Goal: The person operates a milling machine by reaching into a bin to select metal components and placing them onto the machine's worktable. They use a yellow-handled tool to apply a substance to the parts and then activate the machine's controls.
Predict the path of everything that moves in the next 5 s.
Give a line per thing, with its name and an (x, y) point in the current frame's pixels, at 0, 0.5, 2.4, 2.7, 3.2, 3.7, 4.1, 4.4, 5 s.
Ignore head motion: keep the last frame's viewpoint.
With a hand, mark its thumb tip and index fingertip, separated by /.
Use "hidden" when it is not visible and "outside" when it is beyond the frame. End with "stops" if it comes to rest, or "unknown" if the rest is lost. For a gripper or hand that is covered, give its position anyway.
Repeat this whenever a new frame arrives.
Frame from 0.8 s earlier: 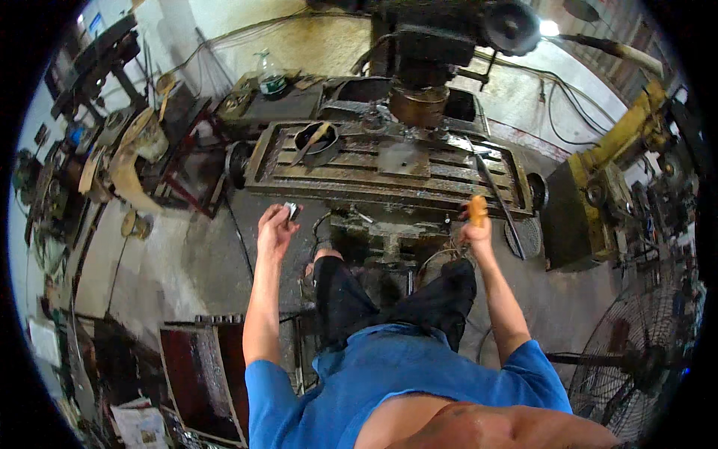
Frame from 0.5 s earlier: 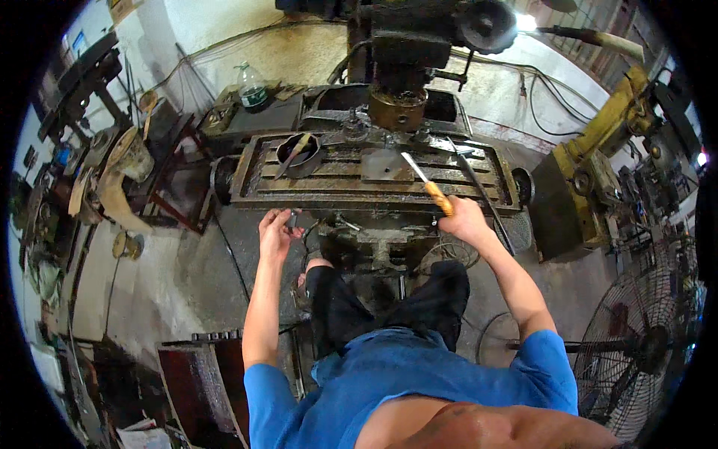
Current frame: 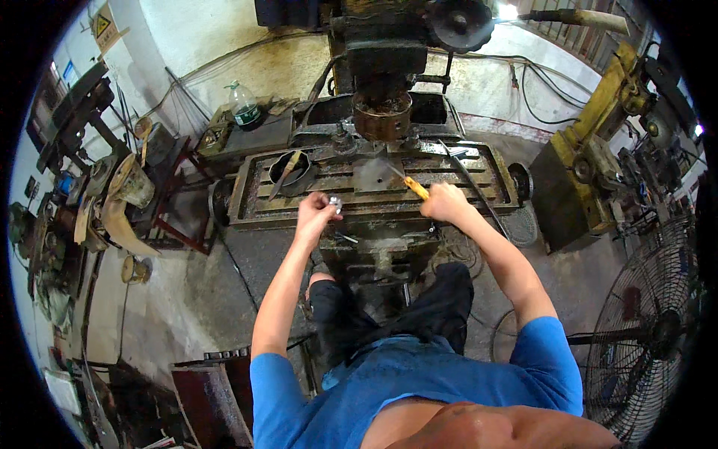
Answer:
yellow-handled file tool: (412, 184) (463, 198) (436, 219) stops
small metal component: (334, 204) (380, 170) (376, 153) (372, 153) hidden hidden hidden hidden hidden
wooden-handled brush: (285, 174) (285, 174) (285, 174) (285, 174) (285, 171) (354, 162) (365, 160) (365, 159) (351, 174)
long feed lever with pale grip: (568, 17) hidden (550, 91) (542, 90) (544, 86) (545, 92) (543, 96) (541, 102) (532, 108)
left hand: (334, 206)/(329, 206) (375, 173)/(377, 163) (380, 160)/(366, 159) (375, 158)/(362, 154) (283, 193)/(277, 174) (346, 168)/(344, 163) (359, 161)/(357, 157) (358, 164)/(357, 160) (338, 184)/(341, 180)
right hand: (429, 206)/(437, 201) (471, 219)/(459, 203) (588, 155)/(593, 148) (582, 159)/(587, 149) (586, 155)/(589, 143) (584, 158)/(587, 152) (580, 162)/(583, 157) (574, 167)/(576, 163) (561, 178)/(561, 175)

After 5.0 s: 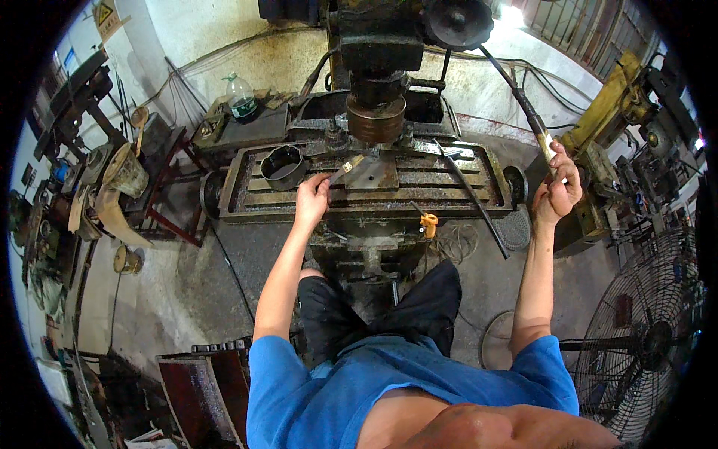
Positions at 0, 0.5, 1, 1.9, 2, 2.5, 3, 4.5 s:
yellow-handled file tool: (426, 220) (426, 220) (426, 220) (426, 220) (426, 220) (425, 221) (440, 198) (424, 211)
wooden-handled brush: (341, 171) (282, 158) (284, 167) stops
long feed lever with pale grip: (528, 110) (529, 107) (537, 97) hidden hidden hidden hidden hidden
left hand: (328, 180)/(331, 177) (280, 172)/(277, 163) (248, 209)/(233, 197) (231, 415)/(229, 416) (234, 418)/(232, 420) (233, 414)/(234, 417) (183, 394)/(182, 393) (371, 174)/(365, 161)
right hand: (555, 182)/(555, 179) (558, 182)/(561, 177) (574, 166)/(576, 162) (614, 44)/(608, 32) (623, 66)/(619, 53) (428, 242)/(428, 237) (446, 234)/(440, 212) (434, 230)/(432, 223)

